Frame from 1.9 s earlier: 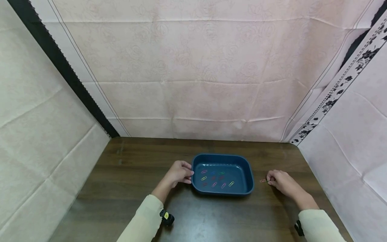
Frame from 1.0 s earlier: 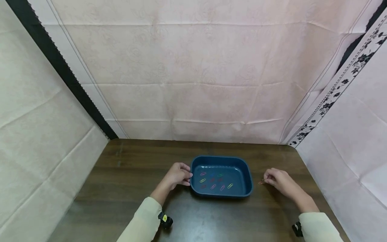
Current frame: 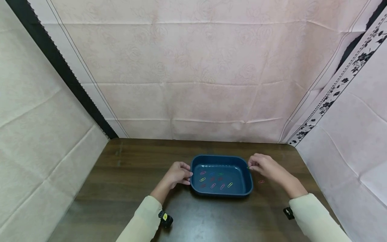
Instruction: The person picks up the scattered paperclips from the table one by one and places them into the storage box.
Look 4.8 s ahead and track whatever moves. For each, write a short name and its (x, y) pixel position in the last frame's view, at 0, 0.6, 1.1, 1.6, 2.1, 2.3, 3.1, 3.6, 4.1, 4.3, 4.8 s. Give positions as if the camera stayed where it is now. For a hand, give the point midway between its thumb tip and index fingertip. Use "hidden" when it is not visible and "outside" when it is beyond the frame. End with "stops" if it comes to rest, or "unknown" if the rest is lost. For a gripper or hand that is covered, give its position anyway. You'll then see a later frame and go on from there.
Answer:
blue paperclip: (248, 167) (236, 167) (229, 171) hidden hidden hidden hidden hidden hidden hidden hidden
right hand: (248, 168) (235, 167) (229, 171) (229, 176) (229, 175) (229, 176) (225, 177) (229, 168) (242, 161) (248, 162) (258, 168)

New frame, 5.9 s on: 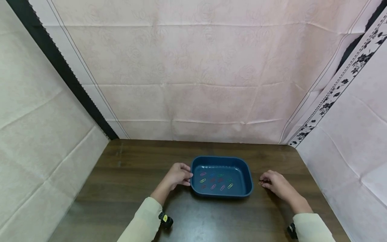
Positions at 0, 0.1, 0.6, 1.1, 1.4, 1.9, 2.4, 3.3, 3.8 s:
pink paperclip: (261, 183) (261, 183) (260, 182) (260, 183) (260, 183) (260, 183) (260, 183) (255, 172) (247, 166)
right hand: (260, 184) (260, 183) (260, 183) (260, 183) (260, 183) (260, 183) (260, 184) (256, 171) (247, 167)

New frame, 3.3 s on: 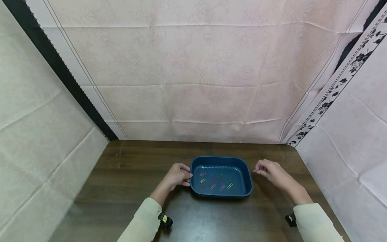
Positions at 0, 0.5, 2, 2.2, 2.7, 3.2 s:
pink paperclip: (255, 171) (246, 166) (227, 175) stops
right hand: (255, 171) (246, 167) (228, 174) stops

